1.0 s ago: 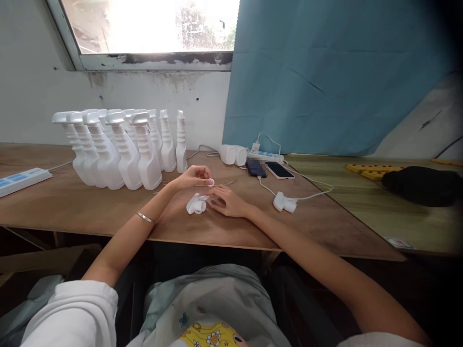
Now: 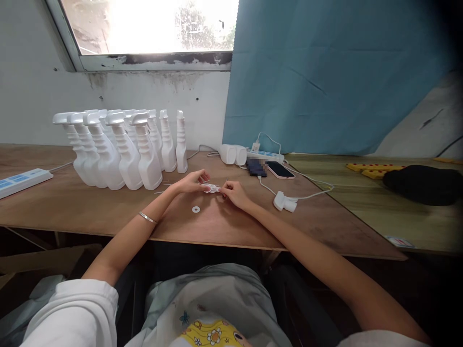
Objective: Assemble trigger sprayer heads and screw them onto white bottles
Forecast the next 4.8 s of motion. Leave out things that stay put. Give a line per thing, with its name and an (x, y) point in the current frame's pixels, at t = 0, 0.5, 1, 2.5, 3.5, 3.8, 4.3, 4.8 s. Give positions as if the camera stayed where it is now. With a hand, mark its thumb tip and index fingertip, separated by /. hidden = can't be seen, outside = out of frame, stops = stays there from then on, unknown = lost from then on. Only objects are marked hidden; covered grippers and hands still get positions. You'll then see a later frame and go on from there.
thin white dip tube: hidden hidden hidden hidden hidden hidden (218, 166) (226, 154)
left hand: (210, 189)/(208, 181) (215, 184)/(213, 185) (215, 192)/(212, 187) (214, 193)/(213, 187) (214, 194)/(214, 188) (215, 195)/(215, 190) (215, 196)/(215, 190) (215, 195)/(213, 182)
right hand: (220, 189)/(223, 194) (218, 186)/(220, 182) (216, 191)/(216, 187) (216, 194)/(216, 185) (227, 183)/(222, 179) (219, 187)/(214, 186) (225, 175)/(225, 176) (214, 181)/(216, 183)

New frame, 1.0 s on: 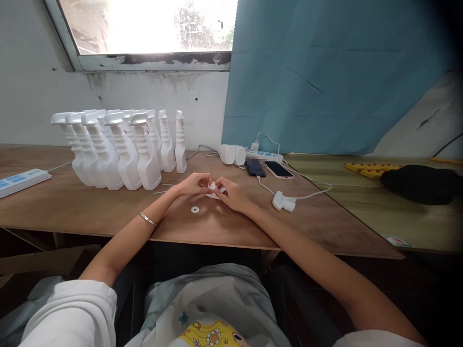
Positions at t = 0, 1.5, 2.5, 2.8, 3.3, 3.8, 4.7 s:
thin white dip tube: hidden hidden hidden hidden (219, 166) (229, 154) (223, 151)
right hand: (215, 191)/(215, 188) (215, 194)/(215, 186) (226, 183)/(221, 179) (218, 187)/(213, 186) (224, 175)/(224, 176) (213, 182)/(215, 183) (212, 183)/(214, 185)

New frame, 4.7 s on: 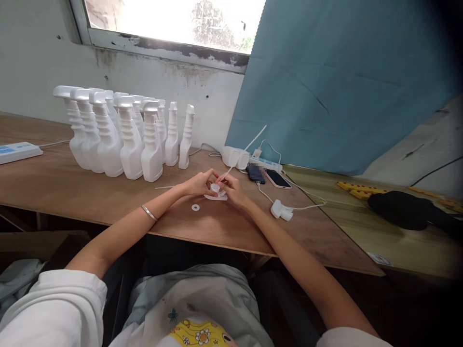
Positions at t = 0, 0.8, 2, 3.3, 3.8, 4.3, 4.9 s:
white plastic bottle: (243, 160) (243, 160) (242, 158) (348, 124) (331, 129) (346, 131) (254, 144)
white trigger sprayer head: (216, 193) (216, 194) (216, 192) (193, 162) (195, 165) (194, 164) (201, 169)
thin white dip tube: (243, 152) (242, 154) (221, 148) (234, 140) (235, 150) (238, 147) hidden
left hand: (217, 197)/(218, 181) (218, 196)/(218, 181) (217, 194)/(212, 184) (199, 155)/(196, 158) (201, 158)/(199, 160) (202, 158)/(198, 160) (205, 160)/(207, 163)
right hand: (217, 183)/(218, 185) (215, 181)/(216, 186) (234, 161)/(241, 157) (404, 119)/(397, 119) (381, 119)/(374, 120) (400, 123)/(401, 125) (290, 123)/(290, 124)

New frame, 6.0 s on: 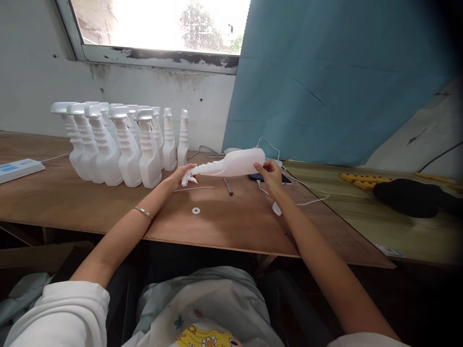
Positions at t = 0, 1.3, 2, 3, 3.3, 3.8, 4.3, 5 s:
white plastic bottle: (233, 163) (231, 163) (231, 174) (217, 181) (222, 185) (218, 187) (218, 186) (171, 155)
white trigger sprayer head: (188, 176) (187, 176) (191, 173) (215, 125) (229, 127) (225, 128) (224, 128) (174, 109)
left hand: (196, 166)/(197, 168) (197, 163)/(195, 168) (202, 165)/(195, 168) (228, 126)/(215, 127) (242, 137)/(233, 122) (233, 146)/(226, 145) (230, 163)/(222, 148) (191, 221)/(194, 206)
right hand: (256, 164)/(262, 168) (249, 174)/(253, 156) (254, 166)/(252, 174) (217, 201)/(223, 181) (212, 203)/(226, 170) (208, 205)/(226, 171) (209, 203)/(226, 170) (158, 176)/(182, 144)

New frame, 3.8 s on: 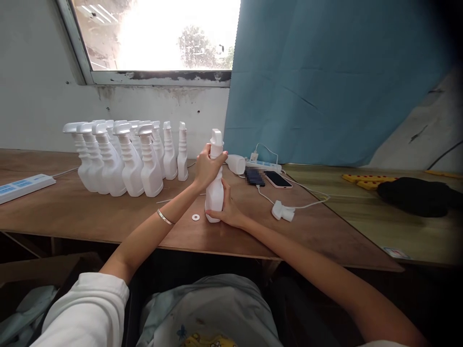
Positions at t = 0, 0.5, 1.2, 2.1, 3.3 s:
white plastic bottle: (214, 193) (214, 192) (170, 165) (165, 169) (165, 169)
white ring gasket: (195, 217) (195, 217) (195, 217) (204, 220) hidden
white trigger sprayer head: (216, 139) (216, 139) (171, 124) (164, 132) (164, 132)
white trigger sprayer head: (283, 211) (283, 211) (283, 211) (278, 210) (219, 202)
left hand: (226, 154)/(221, 153) (225, 170)/(217, 157) (190, 228)/(194, 213) (207, 223)/(204, 221) (218, 207)/(213, 202)
right hand: (206, 211)/(222, 177) (207, 209)/(222, 177) (159, 185)/(181, 154) (286, 203)/(272, 199) (219, 206)/(220, 205)

